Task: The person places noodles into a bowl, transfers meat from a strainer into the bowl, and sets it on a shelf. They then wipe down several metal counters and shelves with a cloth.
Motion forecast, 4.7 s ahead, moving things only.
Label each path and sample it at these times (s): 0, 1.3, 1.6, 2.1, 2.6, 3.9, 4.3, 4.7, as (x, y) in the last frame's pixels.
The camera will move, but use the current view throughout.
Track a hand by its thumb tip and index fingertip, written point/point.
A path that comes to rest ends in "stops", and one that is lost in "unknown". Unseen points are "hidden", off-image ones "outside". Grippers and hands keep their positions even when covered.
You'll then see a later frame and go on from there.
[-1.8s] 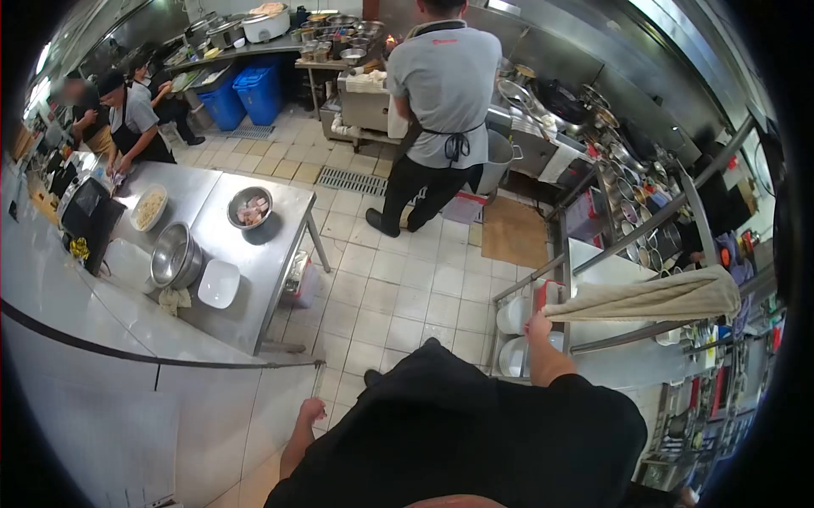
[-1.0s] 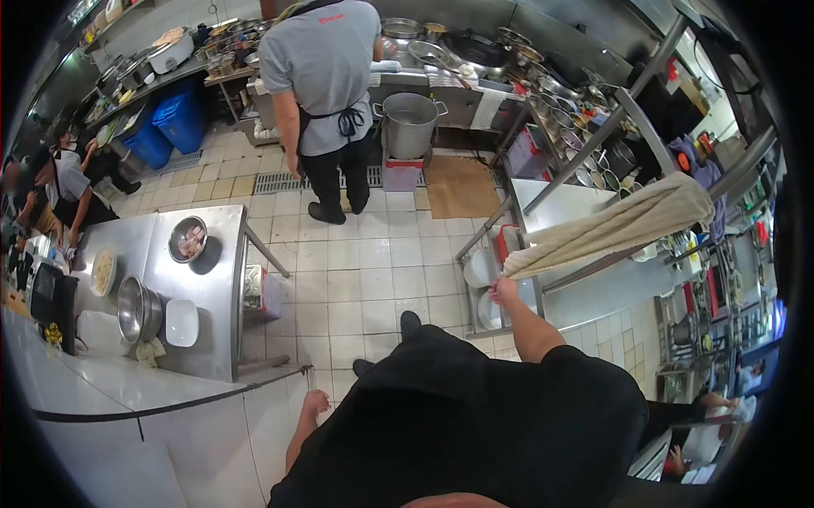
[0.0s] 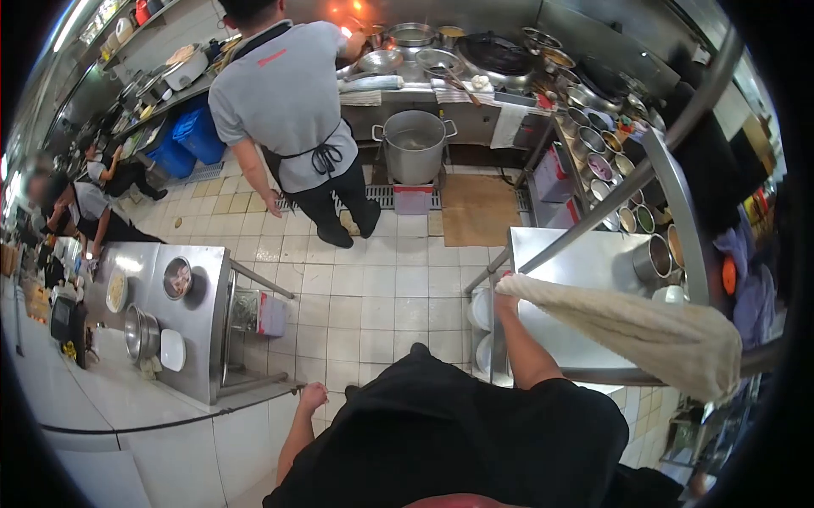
left hand: (325, 392)/(326, 394) (289, 455)/(289, 457) (291, 442)/(291, 442) (274, 432)/(278, 436) (279, 412)/(282, 416) (284, 450)/(284, 450) (283, 457)/(283, 453) (287, 456)/(287, 451)
right hand: (498, 283)/(499, 276) (469, 357)/(468, 351) (457, 357)/(455, 352) (467, 315)/(465, 308) (488, 291)/(490, 289) (446, 357)/(442, 357) (446, 390)/(438, 391) (437, 389)/(430, 389)

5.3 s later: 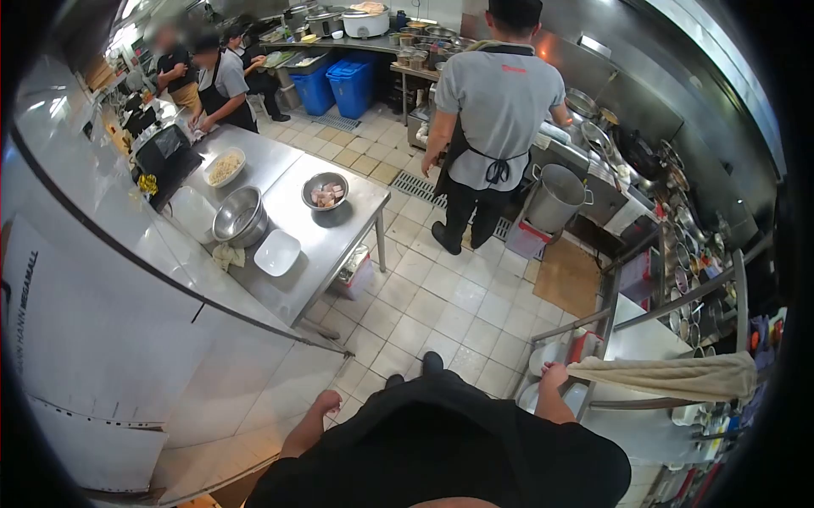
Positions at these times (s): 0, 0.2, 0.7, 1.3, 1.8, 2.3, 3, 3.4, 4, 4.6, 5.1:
left hand: (338, 405)/(341, 401) (344, 392)/(346, 392) (358, 376)/(360, 377) (365, 388)/(367, 391) (354, 380)/(354, 384) (334, 392)/(333, 393) (335, 372)/(336, 375) (328, 384)/(329, 387) (335, 376)/(337, 380) (329, 378)/(330, 381) (352, 359)/(352, 364)
right hand: (556, 363)/(553, 363) (567, 349)/(564, 346) (587, 347)/(582, 348) (587, 361)/(582, 364) (464, 312)/(461, 313) (497, 366)/(498, 369) (460, 341)/(460, 345) (492, 359)/(490, 362) (471, 342)/(470, 345) (478, 346)/(474, 350) (496, 352)/(491, 355)

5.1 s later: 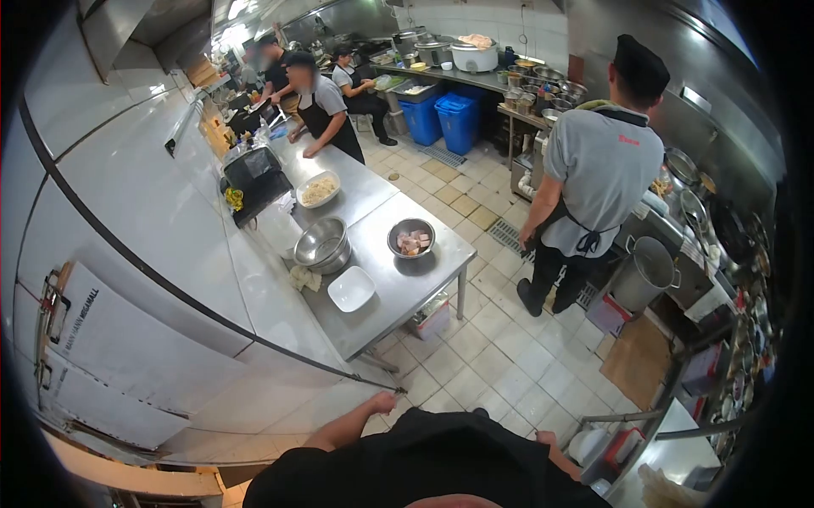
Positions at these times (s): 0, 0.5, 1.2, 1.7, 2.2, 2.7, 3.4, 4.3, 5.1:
left hand: (394, 406)/(392, 410) (360, 415)/(363, 415) (363, 407)/(365, 405) (370, 400)/(367, 399) (369, 402)/(366, 402) (368, 403)/(368, 403) (354, 434)/(360, 430) (394, 471)/(391, 473) (389, 467)/(388, 467)
right hand: (535, 433)/(530, 435) (504, 417)/(502, 419) (505, 395)/(504, 398) (505, 372)/(507, 374) (504, 370)/(506, 373) (498, 394)/(498, 391) (484, 473)/(486, 472) (525, 487)/(528, 485) (528, 480)/(534, 474)

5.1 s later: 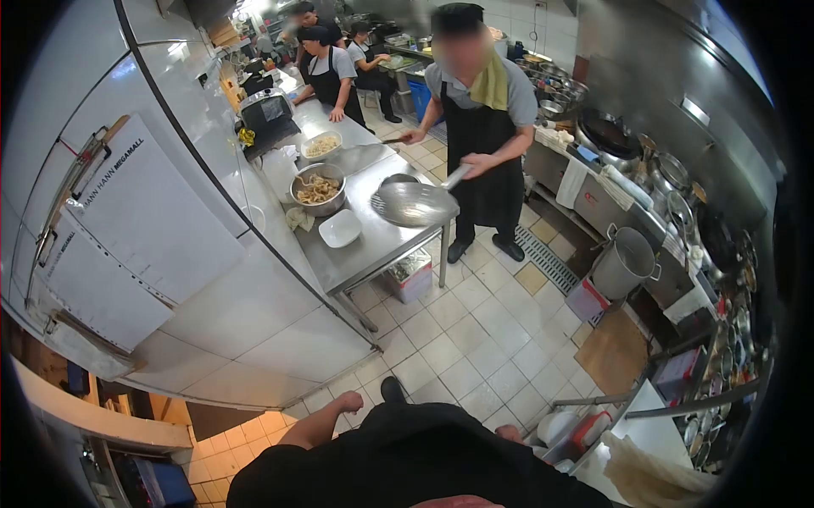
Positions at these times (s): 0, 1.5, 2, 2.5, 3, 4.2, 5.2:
steel strainer bowl: (318, 188) (318, 191) (306, 190) (318, 221) (322, 208) (321, 201) (314, 186)
pile of fried meat strips: (317, 190) (320, 181) (309, 177) (319, 211) (326, 198) (331, 203) (338, 222)
left hand: (356, 409)/(355, 409) (300, 194)/(294, 196) (295, 192)/(296, 193) (297, 221)/(295, 224) (306, 194)/(304, 193) (311, 192)/(311, 189) (300, 187)/(301, 192)
right hand: (493, 442)/(499, 438) (366, 223)/(369, 215) (350, 199)/(353, 200) (350, 177)/(353, 179) (335, 197)/(330, 177) (338, 209)/(329, 200) (378, 222)/(380, 221)

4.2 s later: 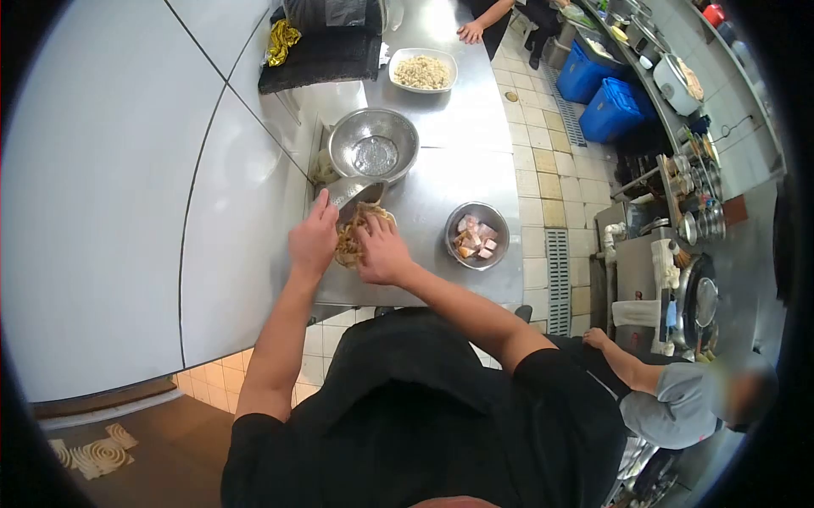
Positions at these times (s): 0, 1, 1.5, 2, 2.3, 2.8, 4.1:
steel strainer bowl: (352, 210) (367, 148) (371, 142) stops
small white square bowl: (369, 237) (369, 237) (360, 238) (367, 248) (374, 247) (447, 193) (493, 76)
pile of fried meat strips: (360, 235) (364, 239) (364, 241) (372, 251) (383, 251) (441, 202) (486, 81)
left hand: (330, 220)/(332, 216) (334, 163)/(335, 166) (342, 221)/(338, 227) (347, 258)/(346, 256) (362, 265)/(366, 265) (411, 221)/(416, 223) (454, 115)/(457, 119)
right hand: (362, 257)/(359, 231) (413, 281)/(417, 278) (405, 250)/(406, 244) (406, 234)/(411, 212) (419, 230)/(425, 211) (497, 193)/(500, 189) (535, 251)/(531, 246)

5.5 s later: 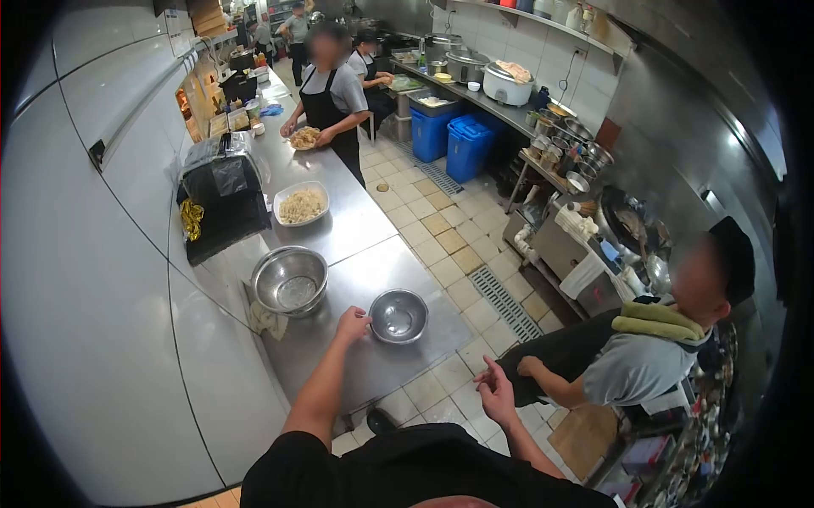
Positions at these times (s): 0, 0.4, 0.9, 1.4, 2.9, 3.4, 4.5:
small steel bowl: (398, 316) (405, 317) (405, 317) (404, 317) (495, 330) (502, 351) (513, 330)
small pale yellow cloth: (267, 319) (267, 319) (267, 319) (267, 319) (445, 373) (437, 383) (444, 330)
left hand: (372, 319)/(364, 315) (339, 314)/(345, 322) (292, 302)/(293, 302) (337, 354)/(338, 355) (432, 367)/(439, 357) (426, 382)/(427, 371) (452, 344)/(463, 340)
right hand: (487, 385)/(487, 359) (487, 389)/(487, 368) (470, 390)/(469, 374) (422, 328)/(429, 324) (519, 342)/(515, 335) (527, 356)/(522, 350) (537, 355)/(535, 346)

